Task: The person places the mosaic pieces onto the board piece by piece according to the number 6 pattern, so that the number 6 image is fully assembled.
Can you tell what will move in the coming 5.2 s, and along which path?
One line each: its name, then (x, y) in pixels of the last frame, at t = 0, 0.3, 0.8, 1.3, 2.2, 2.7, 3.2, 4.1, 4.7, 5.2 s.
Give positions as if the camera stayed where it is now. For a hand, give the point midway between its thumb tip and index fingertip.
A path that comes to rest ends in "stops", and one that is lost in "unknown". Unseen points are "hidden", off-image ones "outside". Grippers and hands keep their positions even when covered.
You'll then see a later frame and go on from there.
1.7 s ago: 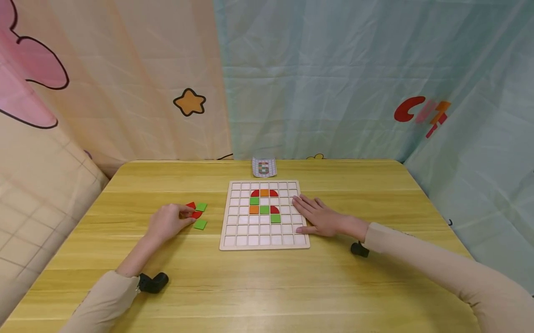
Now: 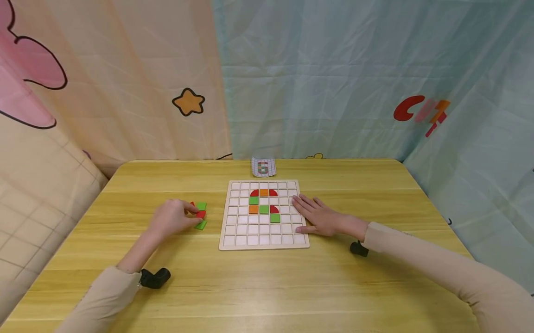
red quarter-circle tile: (200, 215) (211, 215) (229, 214) (246, 213) (271, 221) (274, 226) stops
left hand: (196, 218) (206, 220) (226, 219) (244, 217) (269, 225) (272, 229) stops

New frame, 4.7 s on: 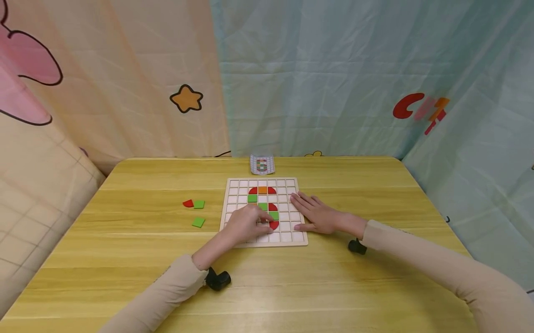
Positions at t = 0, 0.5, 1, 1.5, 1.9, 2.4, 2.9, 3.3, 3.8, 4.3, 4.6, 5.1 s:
green square tile: (198, 222) (198, 222) (198, 222) (198, 222) (198, 222) (198, 222) (198, 222) (199, 222) (200, 223) (200, 222) (202, 222) (213, 220)
left hand: (271, 228) (271, 228) (263, 222) (233, 210) (209, 208) (198, 222) (195, 223) (196, 224) (197, 225) (197, 226) (199, 225) (212, 223)

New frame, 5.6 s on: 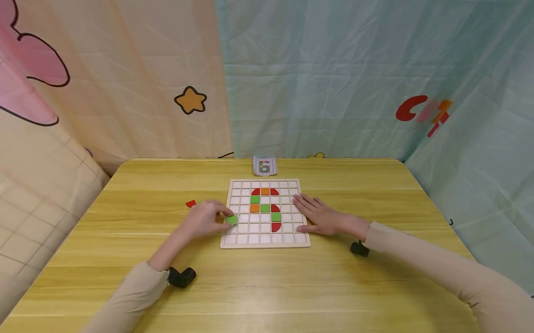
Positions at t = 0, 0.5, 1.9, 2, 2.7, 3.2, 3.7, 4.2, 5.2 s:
green square tile: (232, 219) (251, 220) (265, 227) stops
left hand: (231, 223) (249, 223) (265, 230) (265, 229) (244, 215) (221, 211) (198, 207) (189, 205) (189, 206)

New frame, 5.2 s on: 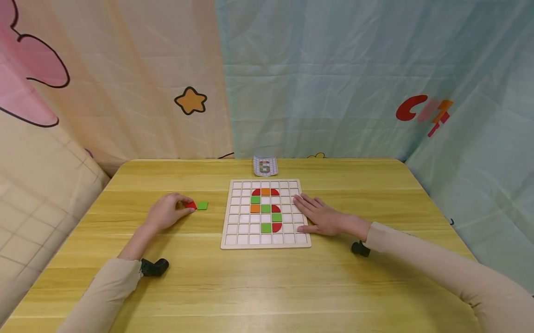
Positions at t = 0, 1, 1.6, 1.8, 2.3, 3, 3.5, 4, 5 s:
red quarter-circle tile: (191, 205) (199, 209) (223, 213) (230, 215) (245, 218) (254, 226) stops
left hand: (190, 207) (197, 211) (222, 216) (229, 218) (245, 223) (255, 229) stops

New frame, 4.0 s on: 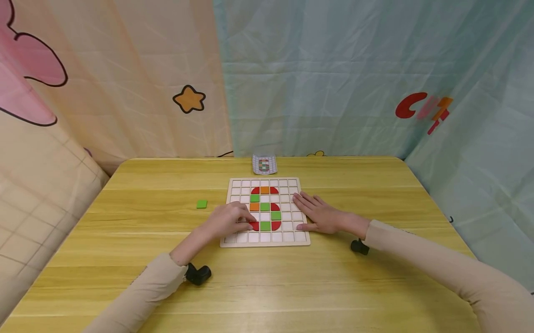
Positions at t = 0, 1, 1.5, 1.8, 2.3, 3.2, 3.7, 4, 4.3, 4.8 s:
left hand: (252, 227) (253, 227) (240, 215) (230, 208) (212, 202) (199, 203) (200, 204) (200, 204) (199, 207) (208, 208)

